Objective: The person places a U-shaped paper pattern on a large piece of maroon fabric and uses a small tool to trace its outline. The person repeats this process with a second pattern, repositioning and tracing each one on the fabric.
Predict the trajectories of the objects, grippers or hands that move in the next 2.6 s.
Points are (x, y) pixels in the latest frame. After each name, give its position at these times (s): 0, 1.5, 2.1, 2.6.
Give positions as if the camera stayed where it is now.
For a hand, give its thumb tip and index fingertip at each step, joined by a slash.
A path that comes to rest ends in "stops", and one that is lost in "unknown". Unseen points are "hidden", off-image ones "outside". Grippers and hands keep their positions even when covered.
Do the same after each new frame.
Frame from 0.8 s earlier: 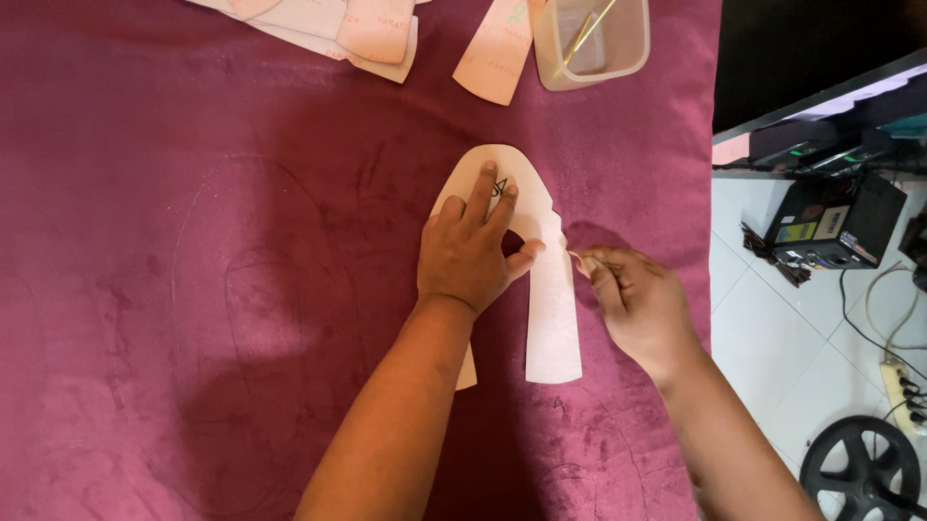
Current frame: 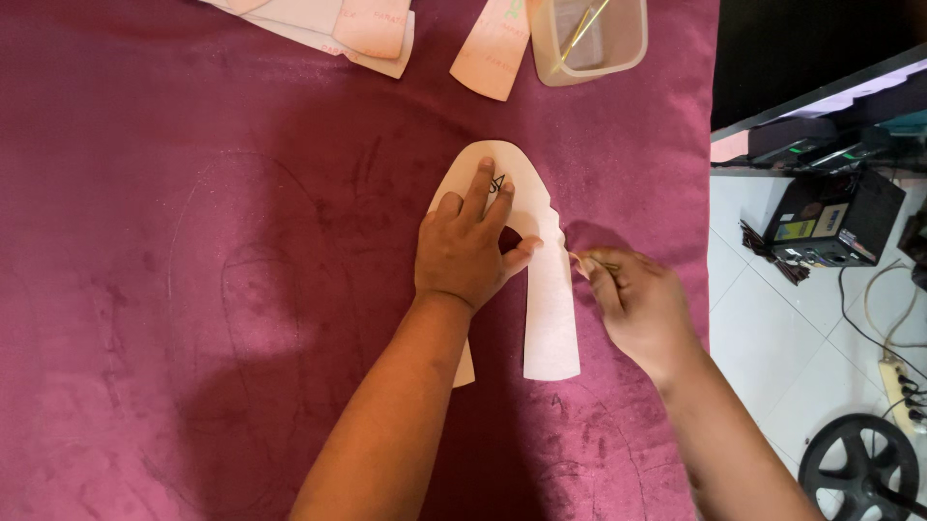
small thin tracing tool: (591, 260) (590, 357) (576, 355) (569, 259)
left hand: (533, 245)/(504, 180) (540, 305)/(508, 186) stops
right hand: (588, 266)/(584, 260) (593, 352)/(585, 356) (577, 350)/(578, 348) (575, 247)/(572, 240)

